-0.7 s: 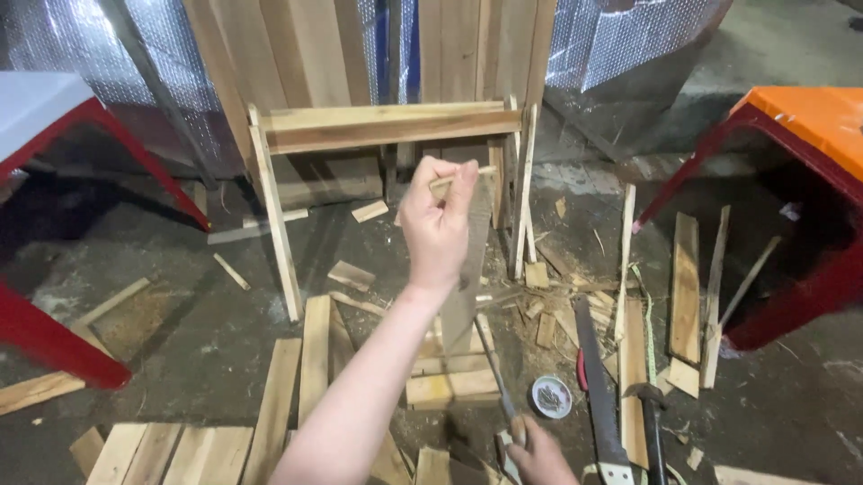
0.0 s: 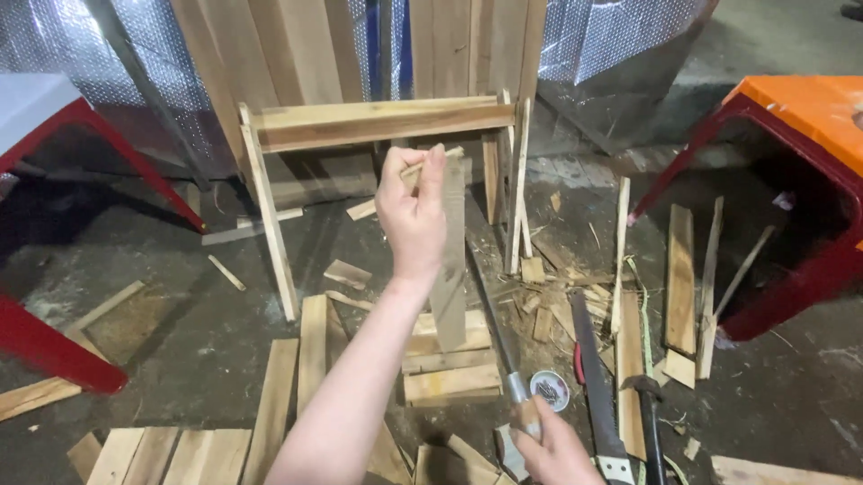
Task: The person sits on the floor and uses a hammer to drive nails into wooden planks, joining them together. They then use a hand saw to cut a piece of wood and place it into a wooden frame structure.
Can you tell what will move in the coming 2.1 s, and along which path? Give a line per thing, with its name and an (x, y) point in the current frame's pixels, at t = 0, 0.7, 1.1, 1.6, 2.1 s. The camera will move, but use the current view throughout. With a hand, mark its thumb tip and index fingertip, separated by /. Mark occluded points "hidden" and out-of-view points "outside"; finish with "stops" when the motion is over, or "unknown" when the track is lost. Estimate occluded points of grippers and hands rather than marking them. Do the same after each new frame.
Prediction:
machete with wooden handle: (504, 350) (498, 359) (497, 397) (497, 366) (493, 378)
right hand: (516, 435)/(516, 402) (509, 435)/(505, 422) (514, 446)/(519, 422) (514, 441)/(512, 418) (507, 444)/(509, 433)

